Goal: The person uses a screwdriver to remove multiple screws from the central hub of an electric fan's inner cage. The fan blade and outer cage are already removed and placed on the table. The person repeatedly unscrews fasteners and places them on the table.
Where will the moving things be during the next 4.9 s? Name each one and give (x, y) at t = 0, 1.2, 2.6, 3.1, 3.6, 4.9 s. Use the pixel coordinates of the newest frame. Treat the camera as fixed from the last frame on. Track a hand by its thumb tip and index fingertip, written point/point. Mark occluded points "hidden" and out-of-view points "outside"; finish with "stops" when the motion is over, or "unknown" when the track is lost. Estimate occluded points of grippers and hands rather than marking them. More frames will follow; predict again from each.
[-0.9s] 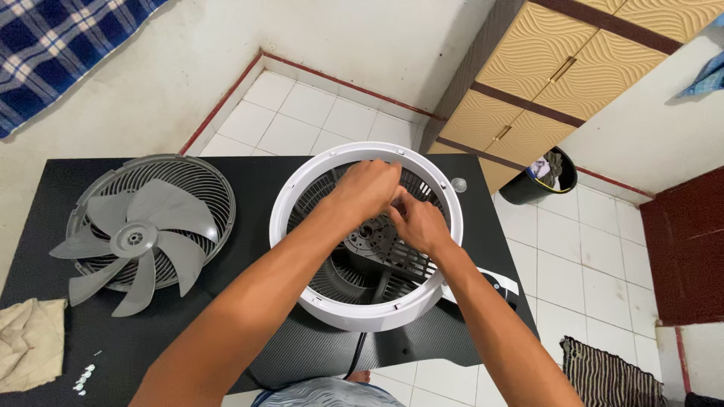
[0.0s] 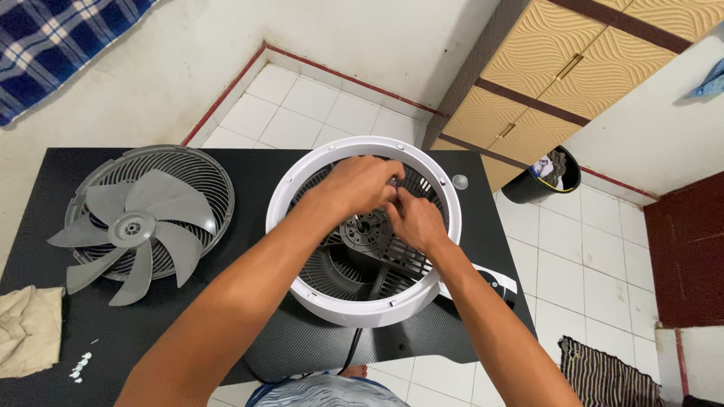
screwdriver: (393, 184) hidden (403, 181) (399, 179) (396, 180) (375, 192)
left hand: (396, 196)/(397, 177) (403, 187)/(394, 177) (411, 186)/(421, 161) (408, 189)/(409, 168) (403, 188)/(399, 169) (372, 177)/(375, 154)
right hand: (386, 207)/(393, 205) (386, 207)/(393, 199) (393, 202)/(402, 197) (393, 203)/(396, 180) (389, 203)/(396, 166) (405, 230)/(408, 221)

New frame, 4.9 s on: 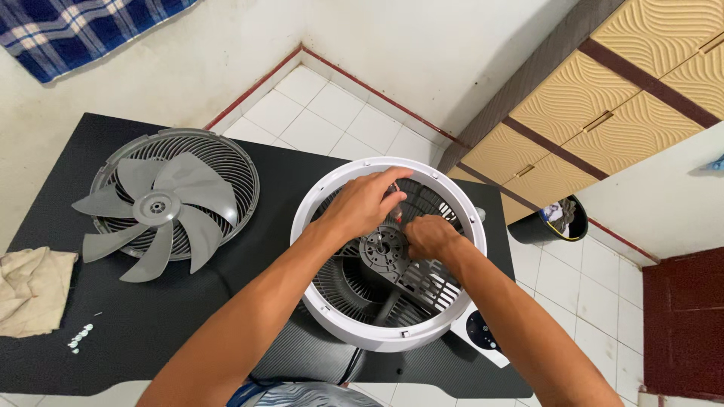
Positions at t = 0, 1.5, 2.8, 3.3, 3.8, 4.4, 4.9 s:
screwdriver: (396, 210) (418, 222) (421, 224) (417, 222) (416, 226) (415, 217) (413, 209)
left hand: (401, 197)/(408, 174) (425, 209)/(437, 189) (427, 213)/(443, 195) (428, 203)/(423, 189) (423, 199)/(432, 183) (406, 216)/(427, 203) (423, 188)/(418, 184)

